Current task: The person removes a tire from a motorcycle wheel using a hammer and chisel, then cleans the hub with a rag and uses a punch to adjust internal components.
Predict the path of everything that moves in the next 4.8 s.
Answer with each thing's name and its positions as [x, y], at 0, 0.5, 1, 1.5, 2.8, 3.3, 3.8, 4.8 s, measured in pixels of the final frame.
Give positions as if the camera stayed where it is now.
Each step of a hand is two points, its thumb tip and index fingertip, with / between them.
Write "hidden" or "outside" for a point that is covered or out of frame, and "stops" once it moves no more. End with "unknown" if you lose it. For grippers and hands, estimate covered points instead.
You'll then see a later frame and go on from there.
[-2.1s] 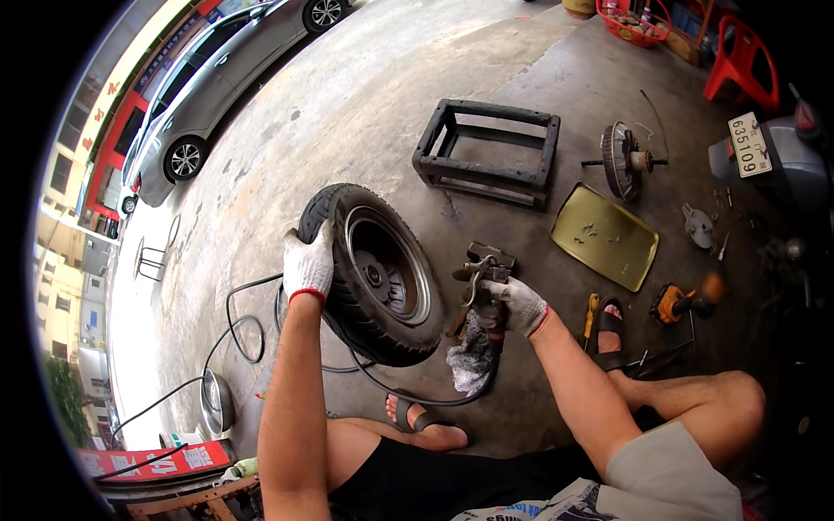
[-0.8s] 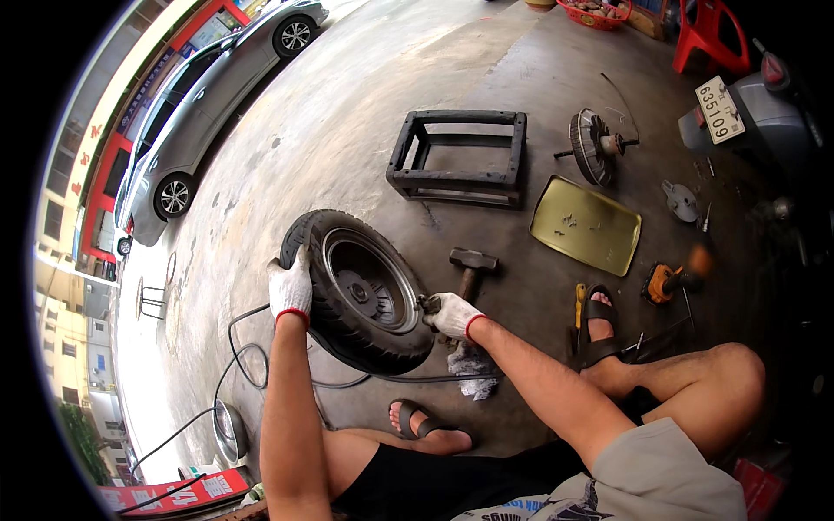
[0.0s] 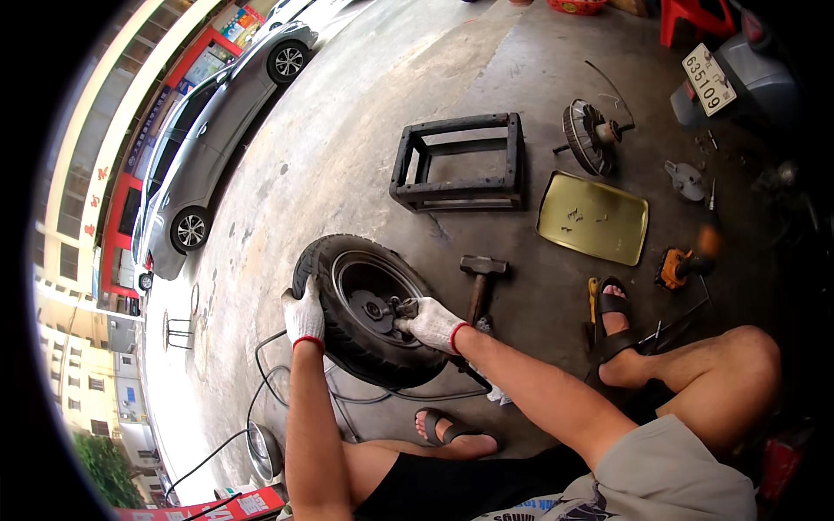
air blow gun on black hose: [408, 310] [402, 284] [428, 290] [464, 306] [382, 296] [444, 288] [443, 343] [454, 312]
right hand: [395, 325]/[390, 319] [395, 290]/[399, 284] [422, 296]/[427, 289] [453, 315]/[454, 310] [379, 300]/[378, 292] [441, 297]/[435, 291] [445, 353]/[443, 353] [440, 323]/[436, 316]

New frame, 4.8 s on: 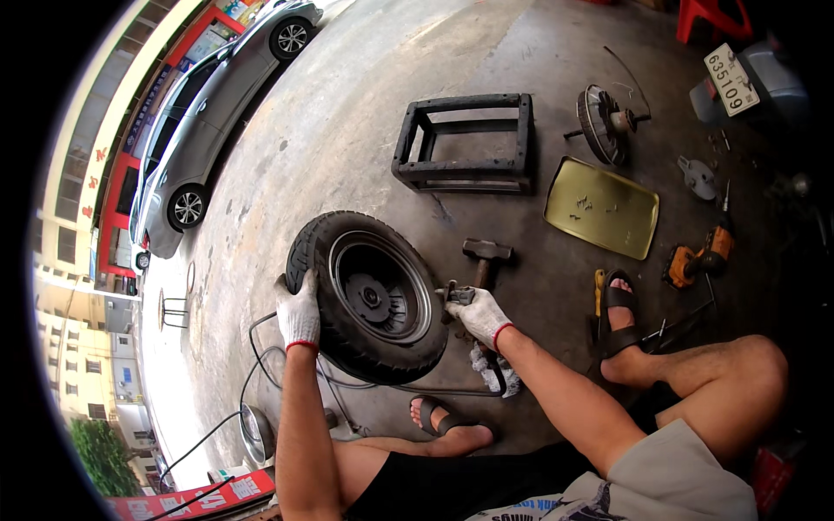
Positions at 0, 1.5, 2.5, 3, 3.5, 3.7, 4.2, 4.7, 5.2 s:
motorcycle wheel with black tire: [366, 297] [433, 268] [461, 255] [440, 266] [371, 298] [359, 304] [350, 296] [353, 288] [359, 285]
air blow gun on black hose: [461, 297] [549, 323] stops
left hand: [310, 271]/[285, 274] [288, 271]/[302, 262] [283, 299]/[287, 292] [282, 300]/[286, 292] [298, 296]/[284, 274] [318, 304]/[283, 261] [330, 308]/[302, 271] [325, 299]/[295, 266] [326, 292]/[295, 275]
right hand: [444, 307]/[439, 299] [413, 213]/[438, 172] [469, 175]/[471, 156] [433, 195]/[444, 163] [351, 260]/[352, 209] [335, 295]/[321, 251] [345, 240]/[334, 213] [334, 239]/[334, 205] [489, 274]/[487, 268]

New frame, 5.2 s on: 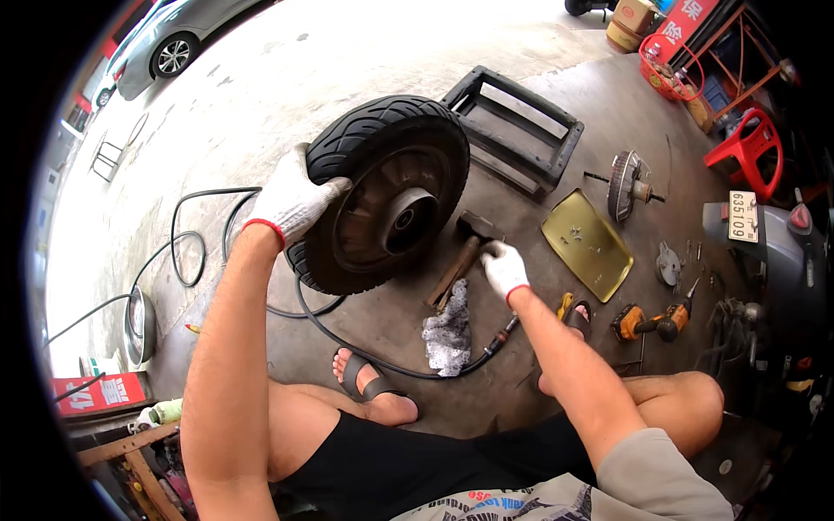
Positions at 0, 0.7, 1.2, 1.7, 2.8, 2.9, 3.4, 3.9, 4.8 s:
motorcycle wheel with black tire: [379, 195] [396, 193] [394, 193] [393, 193] [394, 190] [395, 190] [400, 189] [395, 190] [393, 190]
dirty white patterned rag: [447, 332] [448, 339] [439, 320] [426, 285] [423, 307] [433, 303] [443, 263] [455, 239] [442, 265]
right hand: [485, 251]/[482, 245] [446, 336]/[439, 325] [455, 281]/[459, 273] [459, 250]/[455, 245] [442, 299]/[450, 295] [446, 287]/[452, 289] [442, 244]/[442, 229] [432, 244]/[424, 223] [453, 238]/[443, 230]

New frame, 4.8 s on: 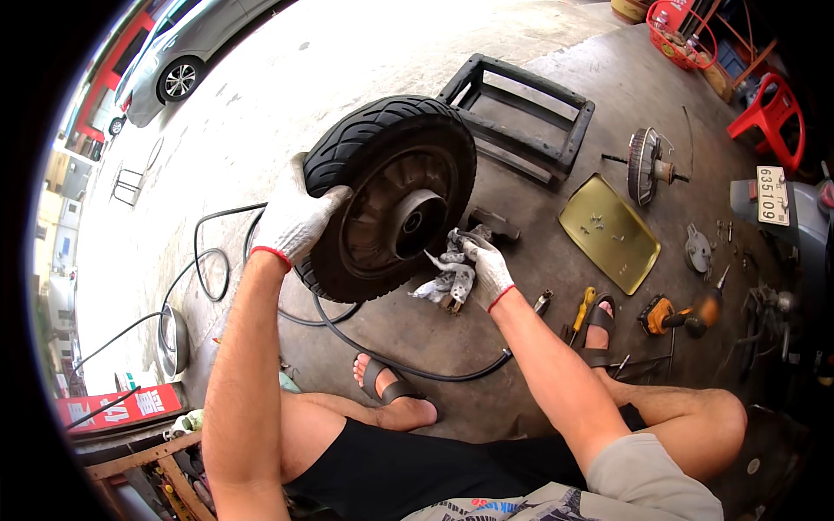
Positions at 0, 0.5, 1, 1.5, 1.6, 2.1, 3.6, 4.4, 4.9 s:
dirty white patterned rag: [452, 267] [452, 273] [449, 268] [423, 273] [417, 273] [424, 270] [413, 270] [490, 208] [452, 236]
right hand: [462, 238]/[451, 231] [434, 240]/[431, 226] [426, 242]/[422, 228] [424, 237]/[422, 219] [426, 237]/[421, 222] [428, 237]/[420, 227] [431, 237]/[421, 230] [441, 240]/[434, 234] [446, 236]/[440, 225]

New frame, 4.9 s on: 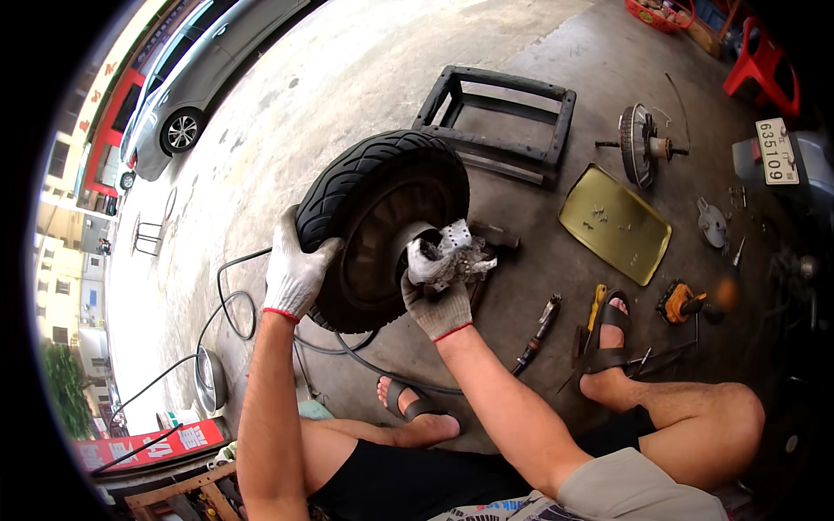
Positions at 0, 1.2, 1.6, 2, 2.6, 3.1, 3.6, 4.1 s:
dirty white patterned rag: [448, 257] [451, 270] [446, 247] [451, 256] [455, 253] [457, 250] [440, 270] [464, 276]
left hand: [339, 237]/[303, 203] [331, 233]/[296, 206] [330, 231]/[292, 207] [331, 234]/[293, 206] [331, 230]/[294, 205] [329, 229]/[292, 203] [324, 231]/[290, 206] [303, 249]/[284, 218]
right hand: [443, 257]/[434, 248] [463, 280]/[470, 257] [422, 247]/[436, 229] [407, 264]/[409, 249] [411, 262]/[413, 246] [422, 249]/[429, 233] [451, 264]/[451, 252] [466, 277]/[466, 252]

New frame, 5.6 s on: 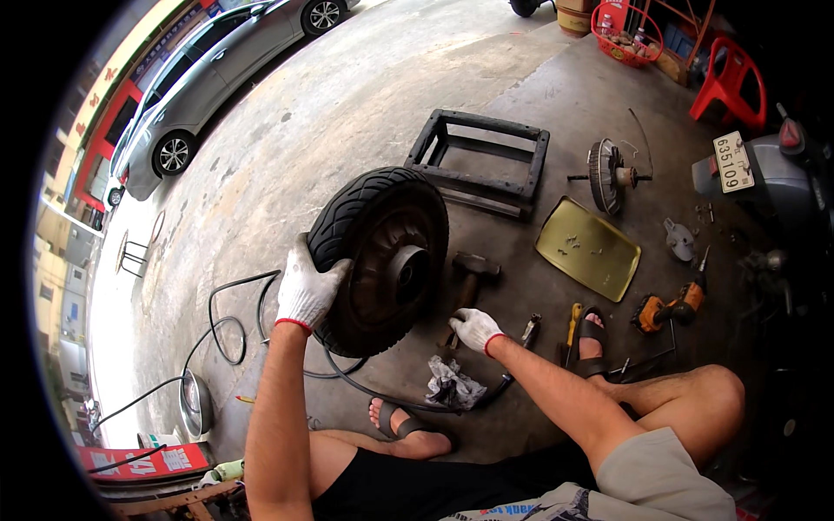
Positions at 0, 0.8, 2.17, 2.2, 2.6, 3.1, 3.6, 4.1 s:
motorcycle wheel with black tire: [377, 260] [368, 261] [440, 259] [437, 261] [461, 247] [456, 255] [446, 265] [445, 264]
left hand: [346, 262]/[304, 234] [328, 275]/[291, 243] [297, 258]/[303, 239] [282, 258]/[287, 239] [276, 296]/[280, 278] [281, 293]/[284, 275] [287, 293]/[288, 273] [290, 288]/[295, 279]
right hand: [451, 319]/[455, 319] [452, 313]/[458, 299] [414, 187]/[432, 159] [418, 186]/[433, 160] [469, 163]/[468, 148] [472, 178]/[472, 156] [457, 195]/[459, 166] [452, 189]/[459, 162]

